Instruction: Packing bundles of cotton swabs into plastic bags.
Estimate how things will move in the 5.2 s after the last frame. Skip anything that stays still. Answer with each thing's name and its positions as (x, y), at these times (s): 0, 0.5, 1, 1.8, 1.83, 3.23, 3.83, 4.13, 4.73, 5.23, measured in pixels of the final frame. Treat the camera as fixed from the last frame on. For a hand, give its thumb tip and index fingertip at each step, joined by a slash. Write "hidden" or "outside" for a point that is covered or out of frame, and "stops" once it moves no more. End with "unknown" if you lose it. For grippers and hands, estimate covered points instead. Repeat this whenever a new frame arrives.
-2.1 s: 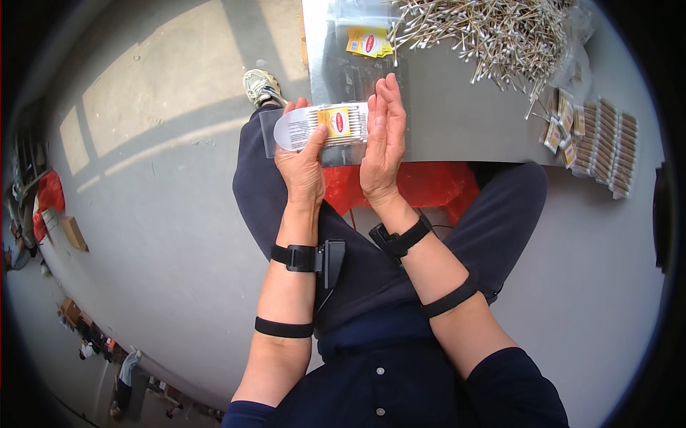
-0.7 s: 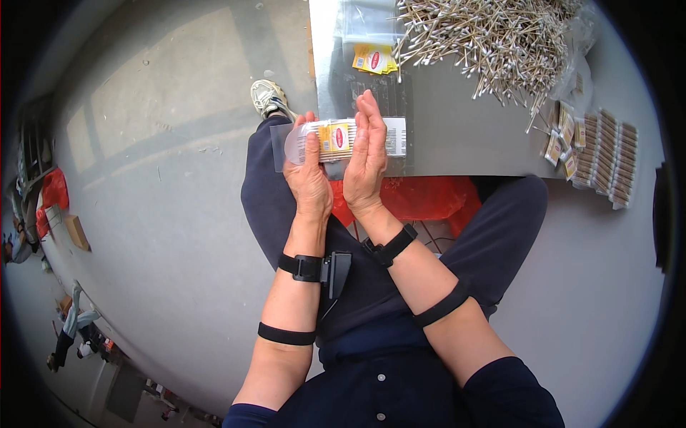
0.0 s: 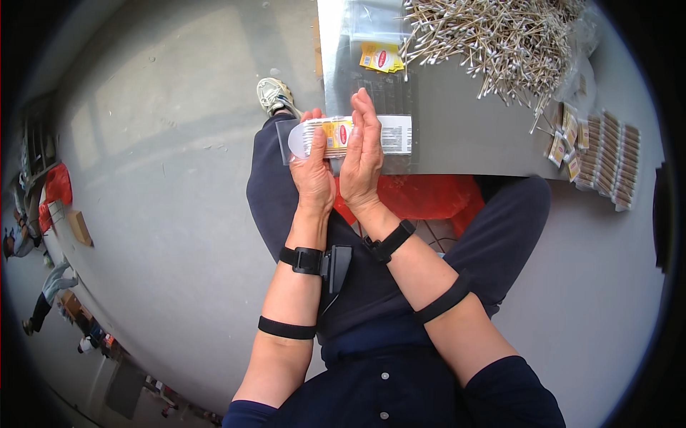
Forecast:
right hand: (358, 127)/(357, 98) (357, 129)/(357, 97) (380, 143)/(366, 141) (389, 109)/(370, 127) (388, 109)/(370, 127) (367, 150)/(368, 120) unknown

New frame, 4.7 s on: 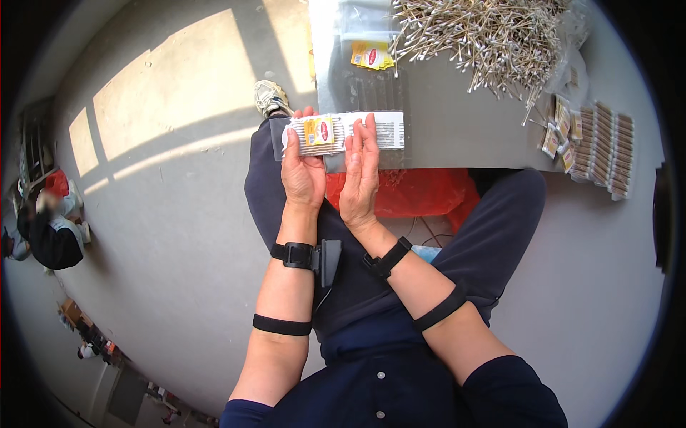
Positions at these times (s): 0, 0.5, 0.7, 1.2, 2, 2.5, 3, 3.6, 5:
left hand: (283, 128)/(298, 111) (284, 129)/(298, 112) (279, 129)/(295, 112) (276, 126)/(290, 109) (284, 121)/(289, 115) (286, 119)/(287, 113) (289, 119)/(290, 115) (291, 153)/(278, 136) (289, 147)/(270, 144)
right hand: (357, 153)/(360, 123) (355, 146)/(358, 115) (358, 135)/(361, 105) (355, 131)/(359, 101) (351, 126)/(354, 97) (346, 127)/(350, 98) (343, 128)/(345, 99) (387, 141)/(380, 132) (358, 161)/(354, 147)

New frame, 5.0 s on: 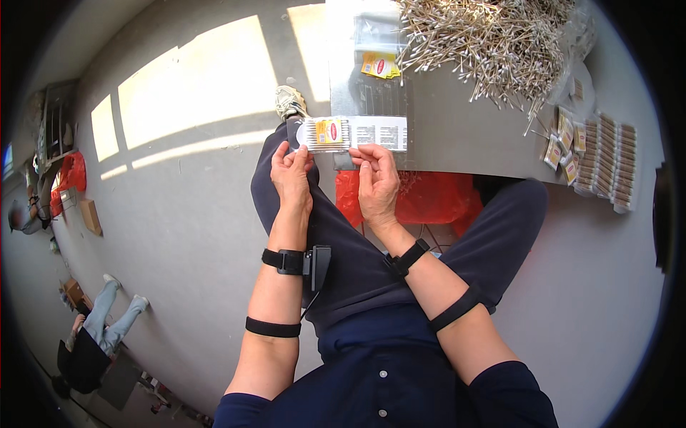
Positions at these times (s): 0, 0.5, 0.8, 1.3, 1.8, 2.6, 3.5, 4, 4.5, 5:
bundle of wooden cotton swabs: hidden hidden hidden hidden hidden hidden (429, 126) (430, 139) (428, 142) (427, 145)
left hand: (303, 145)/(286, 142) (288, 137)/(283, 134) (299, 135)/(289, 127) (288, 132)/(293, 122) (274, 152)/(267, 146) (452, 97)/(449, 90) (421, 141)/(419, 131) (421, 145)/(422, 140) (419, 153)/(424, 139) (419, 152)/(425, 142)
right hand: (365, 161)/(362, 147) (368, 146)/(366, 125) (356, 141)/(355, 117) (362, 128)/(363, 104) (395, 129)/(394, 111) (480, 99)/(488, 86) (447, 130)/(451, 126) (457, 105)/(461, 102) (424, 113)/(432, 109) (450, 129)/(453, 124)

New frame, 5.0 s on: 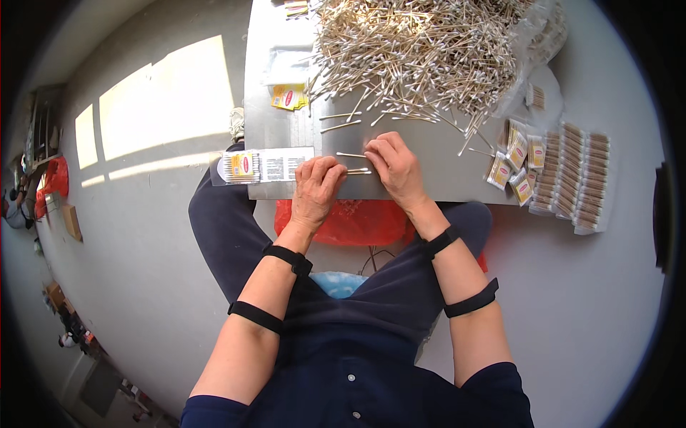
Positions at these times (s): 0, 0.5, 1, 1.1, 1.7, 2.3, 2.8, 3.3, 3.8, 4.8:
left hand: (341, 178)/(344, 168) (343, 179)/(348, 171) (351, 179)/(353, 156) (354, 179)/(355, 156) (354, 179)/(354, 158) (353, 179)/(355, 157) (350, 178)/(353, 152) (350, 179)/(353, 154) (350, 178)/(353, 154) (351, 177)/(352, 148)
right hand: (370, 153)/(372, 149) (379, 155)/(382, 149) (350, 130)/(353, 126) (347, 124)/(350, 120) (363, 118)/(361, 115) (352, 120)/(351, 112) (400, 132)/(398, 125) (408, 131)/(412, 121) (412, 138)/(414, 127) (376, 115)/(375, 111)

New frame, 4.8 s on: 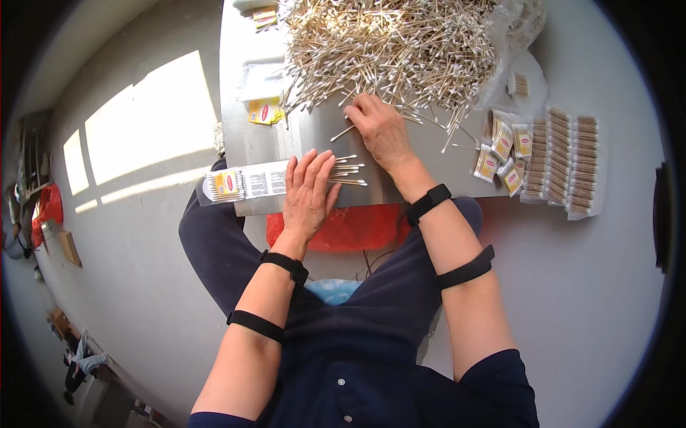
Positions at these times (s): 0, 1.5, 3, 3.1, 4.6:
left hand: (335, 185)/(333, 156) (335, 186)/(334, 156) (334, 185)/(332, 155) (334, 185)/(332, 155) (339, 184)/(315, 144)
right hand: (354, 121)/(353, 117) (410, 101)/(415, 98) (398, 131)/(398, 125) (390, 132)/(388, 126) (370, 181)/(376, 164)

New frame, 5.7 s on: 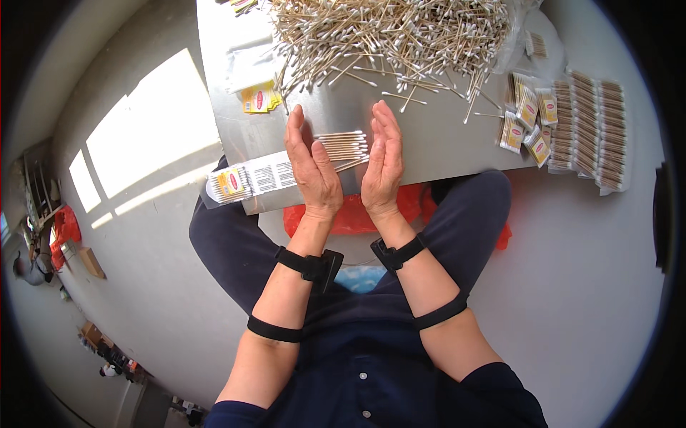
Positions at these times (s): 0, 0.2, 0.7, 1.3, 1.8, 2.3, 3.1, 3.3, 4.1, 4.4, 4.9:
bundle of wooden cotton swabs: (341, 150) (334, 147) (338, 147) (337, 144) (338, 143) (336, 143) (337, 143) (335, 144) (331, 146) (337, 144) (322, 150)
left hand: (325, 139)/(304, 108) (322, 138)/(300, 108) (329, 180)/(332, 160) (328, 171)/(332, 156) (324, 147)/(297, 112) (315, 134)/(299, 104) (341, 134)/(303, 102) (310, 134)/(293, 104) (272, 158)/(250, 129) (288, 141)/(275, 111) (295, 139)/(279, 110)
right hand: (374, 139)/(372, 111) (368, 137)/(364, 109) (365, 166)/(360, 157) (366, 154)/(368, 149) (382, 141)/(374, 121) (374, 129)/(364, 105) unknown

